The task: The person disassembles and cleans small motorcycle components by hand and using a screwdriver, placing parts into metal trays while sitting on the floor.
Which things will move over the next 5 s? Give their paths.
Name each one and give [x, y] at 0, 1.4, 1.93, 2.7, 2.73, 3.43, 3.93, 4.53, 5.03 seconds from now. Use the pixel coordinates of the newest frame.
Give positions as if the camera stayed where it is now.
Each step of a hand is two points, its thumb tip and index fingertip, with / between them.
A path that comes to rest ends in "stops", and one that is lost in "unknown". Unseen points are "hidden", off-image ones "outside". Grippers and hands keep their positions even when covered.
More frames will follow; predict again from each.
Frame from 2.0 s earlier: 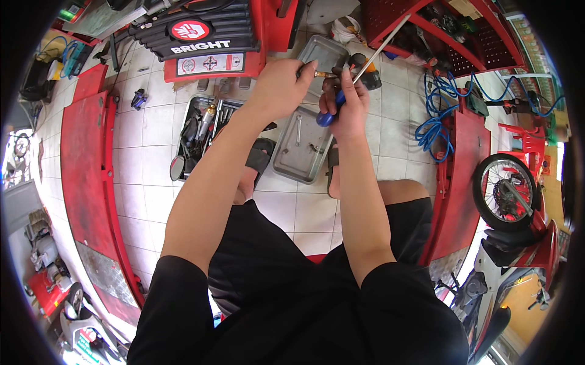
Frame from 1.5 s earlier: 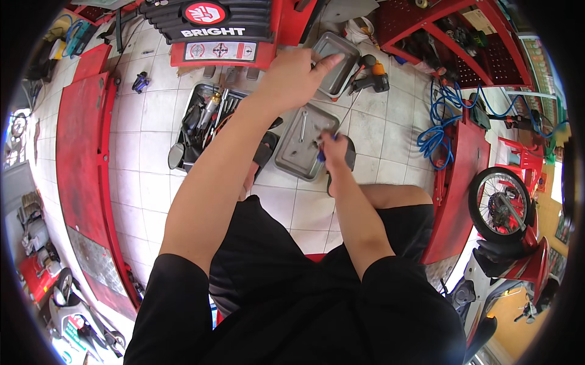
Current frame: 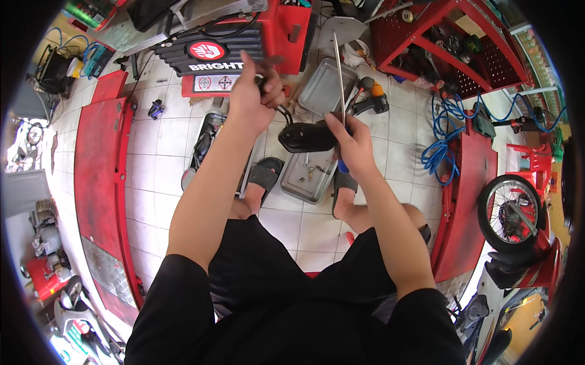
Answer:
long screwdriver with blue handle: [345, 119] [317, 105] [344, 105] [365, 105] [364, 106] [377, 108] [380, 110] [362, 100] [359, 129]
black plastic cover shell: [306, 138] [295, 115] [299, 130] [290, 122] [290, 122] [282, 115] [280, 116] [311, 137] [271, 121]
black metal bracket arm with fitting: [267, 89] [298, 81] [315, 82] [303, 73] [304, 73] [292, 68] [298, 70] [343, 90] [295, 74]
left hand: [245, 54]/[281, 60] [295, 79]/[300, 80] [311, 86]/[313, 89] [288, 72]/[311, 77] [288, 72]/[311, 77] [280, 69]/[299, 71] [292, 73]/[303, 73] [329, 94]/[341, 98] [285, 74]/[302, 79]
right hand: [329, 118]/[327, 124] [308, 134]/[316, 119] [331, 113]/[327, 121] [367, 132]/[364, 95] [365, 133]/[361, 96] [389, 142]/[374, 105] [389, 129]/[378, 112] [345, 117]/[348, 109] [388, 156]/[377, 131]

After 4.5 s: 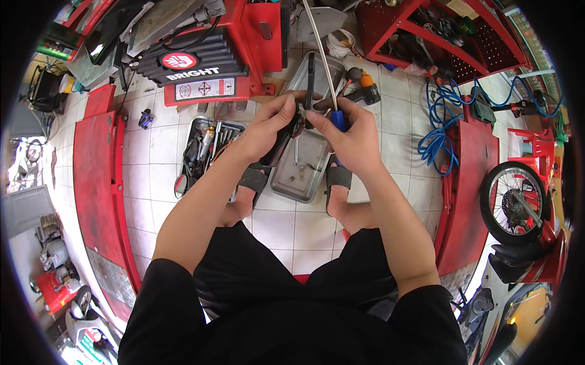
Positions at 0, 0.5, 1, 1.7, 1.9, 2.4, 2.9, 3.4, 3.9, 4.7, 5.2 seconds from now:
long screwdriver with blue handle: [333, 96] [331, 129] [337, 130] [336, 141] [332, 142] [329, 126] [325, 121] [324, 115] [323, 114] [323, 112] [329, 107]
black plastic cover shell: [279, 141] [240, 128] [235, 128] [231, 132] [226, 133] [227, 132] [222, 130] [222, 125] stops
black metal bracket arm with fitting: [310, 87] [260, 75] [257, 73] [259, 77] [258, 81] [254, 83] [247, 81] [244, 77] stops
left hand: [292, 94]/[311, 96] [249, 77]/[268, 80] [255, 79]/[262, 81] [260, 87]/[261, 88] [258, 92]/[260, 92] [250, 92]/[251, 95] [248, 89]/[247, 92] [243, 85]/[245, 85] [244, 84]/[245, 85] [241, 81]/[243, 81] [245, 78]/[246, 78]
right hand: [312, 118]/[320, 107] [366, 156]/[350, 130] [369, 154]/[357, 133] [362, 159]/[351, 144] [358, 161]/[346, 141] [377, 112]/[368, 106] [355, 125]/[361, 95] [361, 120]/[364, 89] [371, 115]/[357, 97] [361, 115]/[360, 90] [368, 108]/[367, 84]

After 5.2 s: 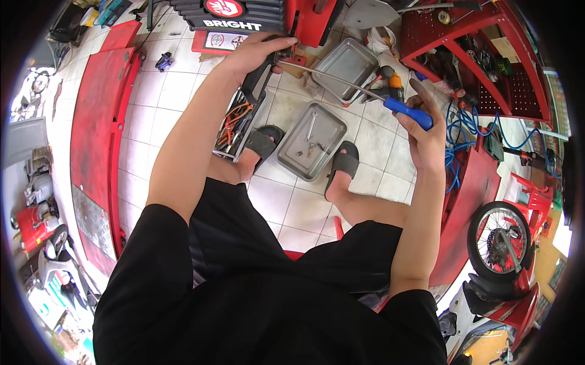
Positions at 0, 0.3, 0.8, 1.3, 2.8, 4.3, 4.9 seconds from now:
right hand: [407, 106]/[410, 84] [402, 109]/[401, 97] stops

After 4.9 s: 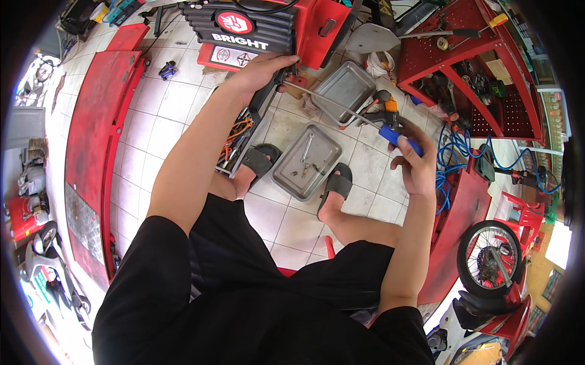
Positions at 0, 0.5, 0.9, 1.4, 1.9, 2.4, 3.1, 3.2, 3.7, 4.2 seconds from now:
long screwdriver with blue handle: [366, 120] [368, 120] [369, 118] [368, 116] [368, 115] [372, 114] [364, 119] [363, 119] [418, 138] [393, 124]
black plastic cover shell: [263, 99] [265, 99] [264, 96] [263, 96] [263, 97] [264, 98] [263, 99] [263, 99] [289, 128] [310, 144]
black metal bracket arm with fitting: [292, 68] [295, 68] [293, 66] [292, 65] [291, 65] [292, 67] [291, 67] [290, 67] [337, 82] [363, 97]
left hand: [297, 58]/[297, 64] [297, 58]/[298, 65] [298, 57]/[298, 63] [296, 55]/[297, 62] [296, 54]/[296, 61] [299, 55]/[299, 62] [297, 56]/[298, 61] [297, 55]/[297, 59] [339, 93]/[338, 93] [352, 97]/[354, 107]
right hand: [408, 132]/[398, 121] [410, 134]/[407, 116] [407, 135]/[410, 116] [405, 134]/[408, 118] [408, 134]/[409, 117] [409, 132]/[413, 121] [391, 140]/[393, 130] [394, 137]/[393, 135] [385, 131]/[385, 128] [350, 122]/[350, 128]

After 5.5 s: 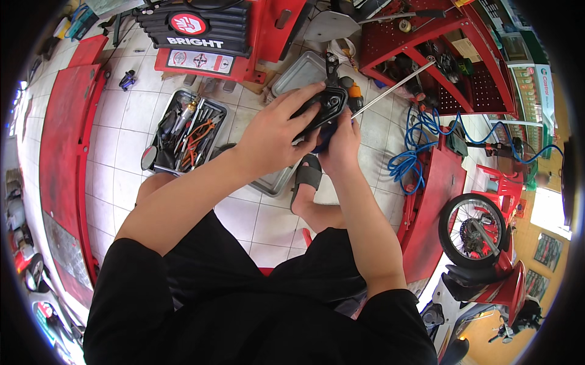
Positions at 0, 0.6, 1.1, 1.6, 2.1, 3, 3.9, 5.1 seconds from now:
long screwdriver with blue handle: [360, 111] [359, 112] [360, 112] [359, 112] [359, 112] [357, 114] [368, 110] [353, 101]
black plastic cover shell: [322, 111] [318, 120] [315, 130] [316, 137] [314, 138] [316, 136] [329, 129] [318, 110]
black metal bracket arm with fitting: [332, 73] [322, 75] [321, 75] [317, 75] [316, 72] [323, 71] [331, 67] [320, 75]
left hand: [312, 132]/[321, 108] [313, 122]/[315, 111] [311, 121]/[316, 112] [309, 120]/[320, 113] [311, 120]/[316, 112] [314, 122]/[317, 109] [315, 88]/[307, 94] [329, 119]/[311, 80]
right hand: [342, 104]/[329, 102] [343, 104]/[328, 104] [343, 104]/[327, 103] [343, 104]/[322, 102] [342, 104]/[323, 103] [343, 102]/[328, 100] [358, 110]/[331, 100] [334, 94]/[321, 97]

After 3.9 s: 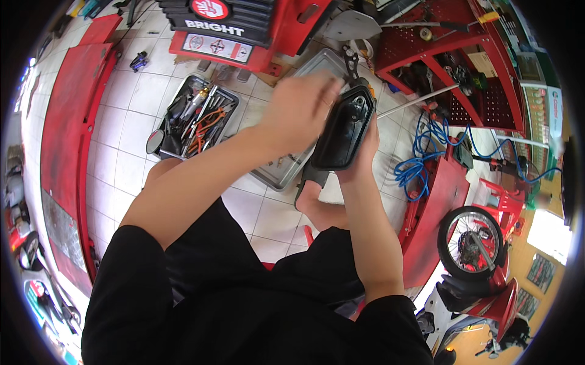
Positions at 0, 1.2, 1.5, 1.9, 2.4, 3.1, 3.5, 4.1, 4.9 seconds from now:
long screwdriver with blue handle: [384, 114] [372, 104] [375, 102] [399, 109] [404, 103] [385, 91] [343, 103] [347, 95] [337, 94]
black plastic cover shell: [346, 129] [339, 109] [317, 93] [298, 125] [254, 160] [267, 154] stops
black metal bracket arm with fitting: [352, 68] [341, 74] [348, 70] [379, 76] [389, 90] [366, 71] [304, 85] [276, 71] [283, 61]
left hand: [339, 87]/[328, 92] [349, 119]/[332, 78] [328, 100]/[310, 73] [301, 96]/[312, 108] [256, 161]/[254, 156] [259, 138]/[255, 137] [300, 77]/[314, 85] [292, 71]/[298, 71] [286, 61]/[301, 66]
right hand: [374, 113]/[348, 100] [353, 94]/[340, 97] [351, 92]/[346, 96] [388, 92]/[376, 98] [399, 91]/[385, 94] [372, 78]/[360, 85] [327, 96]/[316, 108] [313, 98]/[311, 102] [309, 113]/[311, 110]

